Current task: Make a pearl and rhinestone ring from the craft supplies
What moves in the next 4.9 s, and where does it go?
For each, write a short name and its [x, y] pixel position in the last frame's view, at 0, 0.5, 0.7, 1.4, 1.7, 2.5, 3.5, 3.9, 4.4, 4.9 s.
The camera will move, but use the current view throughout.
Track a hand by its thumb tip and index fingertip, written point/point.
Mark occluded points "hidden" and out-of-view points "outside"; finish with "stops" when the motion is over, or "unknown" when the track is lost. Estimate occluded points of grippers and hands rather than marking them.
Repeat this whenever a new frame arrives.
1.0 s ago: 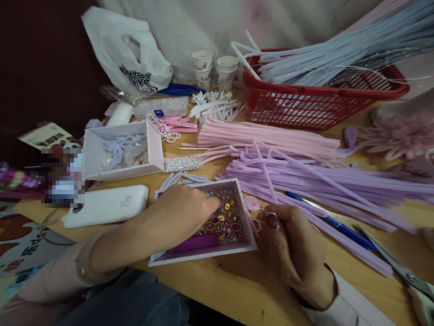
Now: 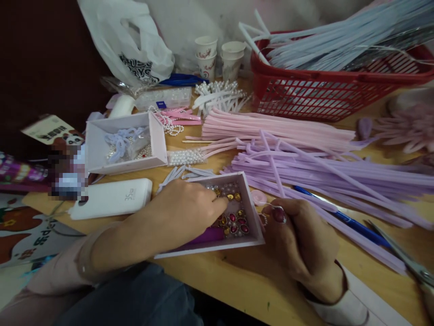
thin wire strung with small pearls: [270, 206] [271, 202] [271, 201] [266, 204] [265, 204] [254, 211] [250, 211] [250, 212] [250, 211] [258, 217]
left hand: [211, 208]/[217, 210] [218, 215]/[223, 218] [212, 205]/[220, 205] [229, 209]/[226, 214] [229, 210]/[229, 216] [242, 193]/[224, 218] [243, 194]/[229, 219] [242, 195]/[229, 218] [244, 198]/[228, 220] [268, 204]/[242, 222]
right hand: [274, 210]/[266, 215] [274, 208]/[265, 211] [275, 208]/[266, 211] [272, 211]/[266, 213] [271, 212]/[263, 214] [266, 218]/[257, 216] [263, 220]/[248, 215] [264, 220]/[246, 215] [264, 221]/[248, 217] [258, 228]/[251, 213]

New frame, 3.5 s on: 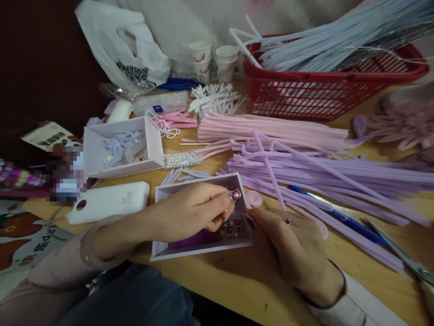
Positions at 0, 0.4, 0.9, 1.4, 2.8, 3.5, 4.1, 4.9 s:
thin wire strung with small pearls: [244, 212] [244, 212] [244, 211] [251, 217] [275, 199] [257, 208] [252, 212] [252, 211]
left hand: [236, 195]/[223, 219] [236, 196]/[222, 218] [238, 199]/[222, 221] [260, 204]/[235, 223] [224, 209]/[227, 215] [234, 197]/[225, 217] [239, 197]/[227, 219] [240, 200]/[228, 222]
right hand: [257, 221]/[242, 215] [258, 221]/[240, 215] [257, 221]/[241, 217] [251, 228]/[245, 214] [272, 204]/[269, 202] [267, 214]/[260, 211] [265, 220]/[254, 219] [266, 221]/[254, 216]

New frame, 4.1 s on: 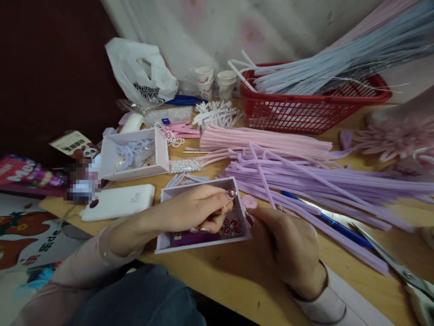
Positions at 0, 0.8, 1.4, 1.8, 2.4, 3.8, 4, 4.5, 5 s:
left hand: [233, 196]/[222, 215] [234, 199]/[223, 217] [236, 199]/[224, 219] [237, 197]/[225, 217] [236, 200]/[225, 216] [239, 193]/[220, 219] [244, 198]/[227, 218] [244, 203]/[246, 213] [236, 207]/[245, 210]
right hand: [255, 217]/[246, 216] [256, 218]/[246, 214] [254, 220]/[245, 218] [253, 221]/[247, 222] [252, 222]/[246, 219] [241, 220]/[237, 210] [240, 221]/[240, 209] [249, 214]/[244, 207] [250, 211]/[245, 211]

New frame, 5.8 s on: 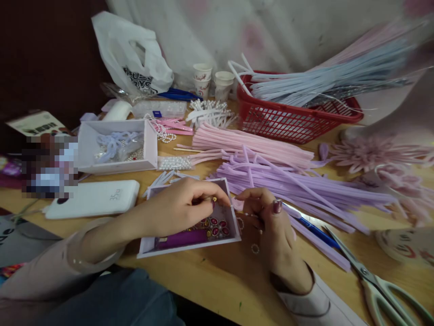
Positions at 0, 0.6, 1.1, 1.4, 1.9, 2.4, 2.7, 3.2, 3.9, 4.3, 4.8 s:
thin wire strung with small pearls: [244, 214] [242, 212] [238, 216] [247, 215] [238, 214] [237, 214] [239, 215] [236, 213] [235, 217] [229, 216] [230, 215]
left hand: [210, 204]/[231, 207] [206, 202]/[234, 206] [205, 202]/[230, 210] [205, 203]/[230, 212] [206, 203]/[228, 210] [207, 207]/[229, 212] [207, 206]/[230, 212] [206, 207]/[228, 211] [218, 217]/[229, 214] [214, 214]/[224, 216] [215, 216]/[224, 219]
right hand: [272, 202]/[238, 202] [260, 196]/[241, 204] [270, 230]/[249, 198] [258, 220]/[246, 199] [247, 212]/[242, 209] [246, 217]/[241, 210] [251, 218]/[243, 209] [251, 220]/[242, 208] [248, 229]/[244, 211] [239, 226]/[235, 213] [239, 222]/[232, 212]

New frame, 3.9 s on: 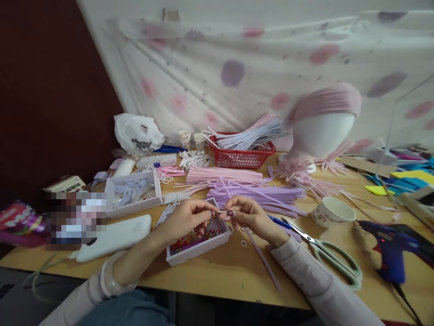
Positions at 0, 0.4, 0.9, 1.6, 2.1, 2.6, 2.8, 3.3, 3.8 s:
left hand: [214, 214]/[219, 215] [211, 215]/[217, 217] [212, 216]/[218, 219] [211, 217]/[218, 221] [212, 220]/[219, 223] [212, 220]/[221, 222] [213, 220]/[221, 222] [215, 219]/[223, 222] [231, 208]/[233, 216]
right hand: [229, 213]/[227, 209] [225, 214]/[223, 212] [225, 214]/[221, 213] [223, 214]/[222, 214] [223, 216]/[222, 213] [223, 215]/[222, 213] [222, 215]/[222, 213] [227, 201]/[223, 219] [242, 190]/[244, 217]

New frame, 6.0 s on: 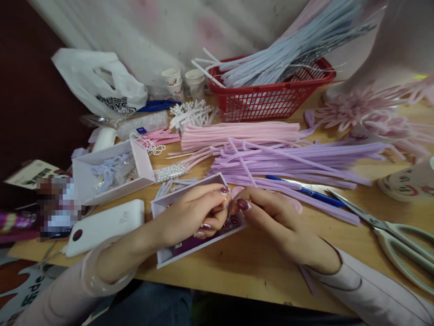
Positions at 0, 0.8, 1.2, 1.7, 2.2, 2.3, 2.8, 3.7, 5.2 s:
thin wire strung with small pearls: [234, 201] [235, 200] [236, 203] [237, 202] [239, 202] [241, 204] [246, 198] [254, 183] [254, 184]
left hand: [227, 193]/[220, 210] [228, 194]/[227, 209] [231, 193]/[227, 210] [230, 192]/[225, 213] [236, 191]/[230, 213] [238, 191]/[230, 215] [239, 186]/[232, 201] [219, 218]/[227, 229] [222, 200]/[223, 203]
right hand: [239, 202]/[235, 220] [244, 206]/[245, 223] [247, 211]/[251, 230] [246, 209]/[242, 224] [240, 217]/[239, 223] [237, 222]/[236, 221] [252, 203]/[250, 220] [257, 186]/[252, 204] [254, 186]/[252, 208]

